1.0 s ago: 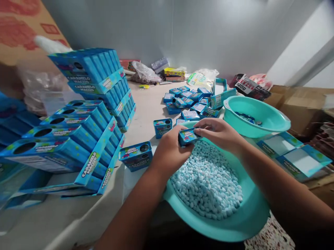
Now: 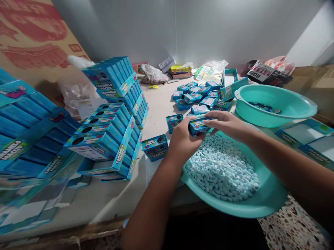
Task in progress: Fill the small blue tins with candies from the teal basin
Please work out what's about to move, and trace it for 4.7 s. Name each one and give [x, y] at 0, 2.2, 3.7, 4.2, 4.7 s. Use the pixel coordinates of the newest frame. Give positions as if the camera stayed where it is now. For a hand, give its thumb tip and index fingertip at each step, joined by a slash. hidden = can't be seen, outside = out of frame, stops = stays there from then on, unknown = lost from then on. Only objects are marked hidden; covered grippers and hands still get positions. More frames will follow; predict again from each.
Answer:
small blue candy tin: [199, 126] [195, 135] [190, 138] [191, 139] [194, 136]
left hand: [205, 134]/[201, 120] [172, 149]/[184, 138] [177, 154]/[190, 146] [181, 157]/[193, 150] [174, 156]/[183, 142]
right hand: [203, 121]/[201, 121] [192, 133]/[193, 128] unknown

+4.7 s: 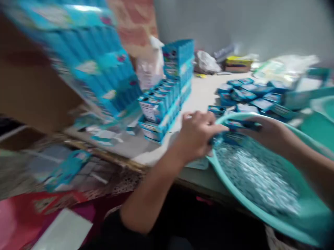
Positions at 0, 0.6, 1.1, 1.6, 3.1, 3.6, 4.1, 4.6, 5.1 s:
small blue candy tin: [236, 132] [245, 127] [242, 132] [244, 132] [241, 134] stops
left hand: [213, 139]/[228, 130] [187, 129]/[189, 110] [191, 131]/[192, 111] [188, 123]/[184, 106] [188, 117]/[185, 106] [190, 118]/[186, 106] [190, 116]/[185, 106] [191, 116]/[188, 108] [188, 113]/[188, 109]
right hand: [236, 127]/[238, 121] [246, 125]/[251, 118] [245, 129]/[251, 121] [256, 125]/[259, 121] [235, 166]/[231, 167] [237, 159]/[237, 163] [203, 115]/[198, 118] [199, 117]/[194, 115] [227, 175]/[223, 166]

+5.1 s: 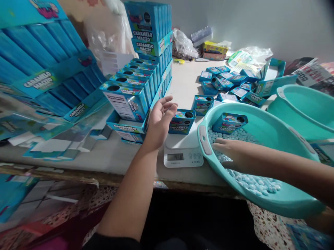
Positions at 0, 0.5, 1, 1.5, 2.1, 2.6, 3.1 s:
left hand: [177, 105]/[174, 99] [176, 107]/[175, 101] [176, 105]/[174, 101] [178, 107]/[174, 104] [180, 110]/[176, 109] [186, 116]/[186, 113] [177, 111]/[169, 97]
right hand: [220, 166]/[214, 158] [226, 158]/[228, 165] [186, 109]/[181, 108] [186, 112]/[182, 111] [188, 122]/[180, 113] [215, 147]/[217, 145] [220, 157]/[223, 159]

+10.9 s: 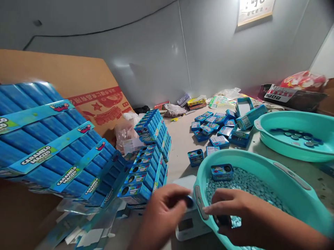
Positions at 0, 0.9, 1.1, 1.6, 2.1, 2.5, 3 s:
bunch of small round dark lids: [223, 219] [226, 193] [226, 186] [224, 192] [231, 182] stops
small round dark lid: hidden hidden hidden [206, 191] [141, 154] hidden hidden
right hand: [223, 224]/[202, 215] [225, 198]/[214, 193] [223, 192]/[222, 193] [220, 199]/[223, 201] [225, 187]/[228, 185] [225, 186]/[227, 184] [223, 186]/[222, 179]

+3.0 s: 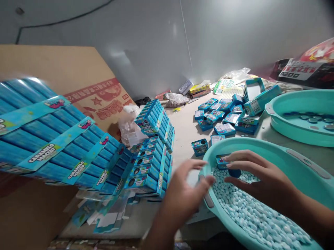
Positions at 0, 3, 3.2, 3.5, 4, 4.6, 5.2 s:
bunch of small round metal lids: hidden [328, 113] [255, 132] [217, 203] [218, 193] [220, 185] [219, 181]
small round dark lid: hidden hidden hidden [206, 206] [182, 208] [140, 159] [136, 167]
right hand: [228, 176]/[227, 169] [319, 107]/[323, 115] [262, 140]/[257, 142] [230, 217]/[220, 215] [217, 204]/[213, 201] [221, 189]/[215, 190] [220, 186]/[215, 186]

